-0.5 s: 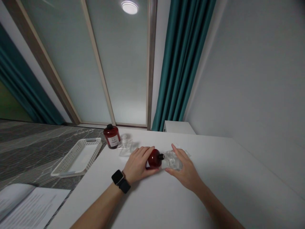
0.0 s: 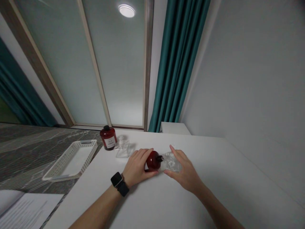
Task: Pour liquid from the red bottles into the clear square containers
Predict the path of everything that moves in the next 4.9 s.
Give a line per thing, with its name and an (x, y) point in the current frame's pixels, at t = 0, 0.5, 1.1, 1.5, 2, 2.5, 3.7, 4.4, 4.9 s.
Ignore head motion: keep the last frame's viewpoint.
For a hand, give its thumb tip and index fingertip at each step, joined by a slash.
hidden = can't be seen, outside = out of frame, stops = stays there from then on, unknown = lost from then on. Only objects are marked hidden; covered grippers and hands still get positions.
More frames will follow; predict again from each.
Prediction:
right hand: (165, 170)/(169, 146) (166, 169)/(167, 144) (166, 168)/(165, 142) (166, 168)/(164, 141) (166, 168)/(164, 141) (166, 168)/(164, 141) stops

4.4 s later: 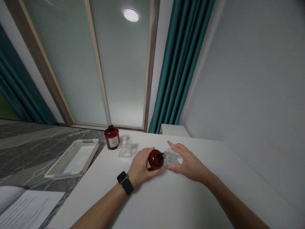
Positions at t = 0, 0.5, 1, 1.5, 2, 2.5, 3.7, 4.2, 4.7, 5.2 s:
clear square glass container: (173, 158) (173, 157) (173, 156) (173, 155) (172, 155) (171, 153) hidden (170, 152) stops

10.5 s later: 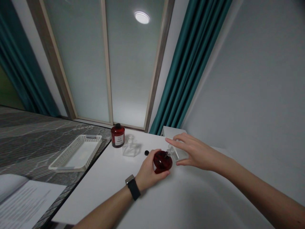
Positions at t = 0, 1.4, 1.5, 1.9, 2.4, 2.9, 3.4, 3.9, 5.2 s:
right hand: (178, 164)/(165, 140) (178, 163)/(165, 143) (178, 163)/(165, 143) (177, 163)/(165, 141) (177, 163)/(168, 145) stops

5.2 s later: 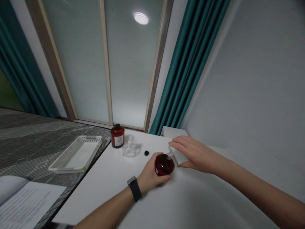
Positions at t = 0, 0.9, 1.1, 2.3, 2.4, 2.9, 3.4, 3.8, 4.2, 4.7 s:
clear square glass container: (179, 154) (184, 150) (182, 151) (177, 151) (177, 151) (173, 144) (169, 137) (169, 137) (169, 141) (170, 142)
left hand: (170, 178)/(164, 155) (169, 179)/(164, 157) (169, 179)/(165, 157) (168, 169)/(164, 151) (163, 160)/(162, 150) (159, 145)/(158, 143) (166, 135)/(164, 134) (167, 137)/(162, 130) (165, 145)/(163, 132) (164, 148)/(163, 137)
right hand: (178, 166)/(168, 147) (182, 157)/(183, 138) (181, 155)/(183, 139) (175, 154)/(182, 146) (174, 155)/(181, 147) (171, 147)/(176, 138) (167, 143)/(172, 131) (173, 140)/(173, 131) (174, 146)/(174, 138) (176, 149)/(175, 138)

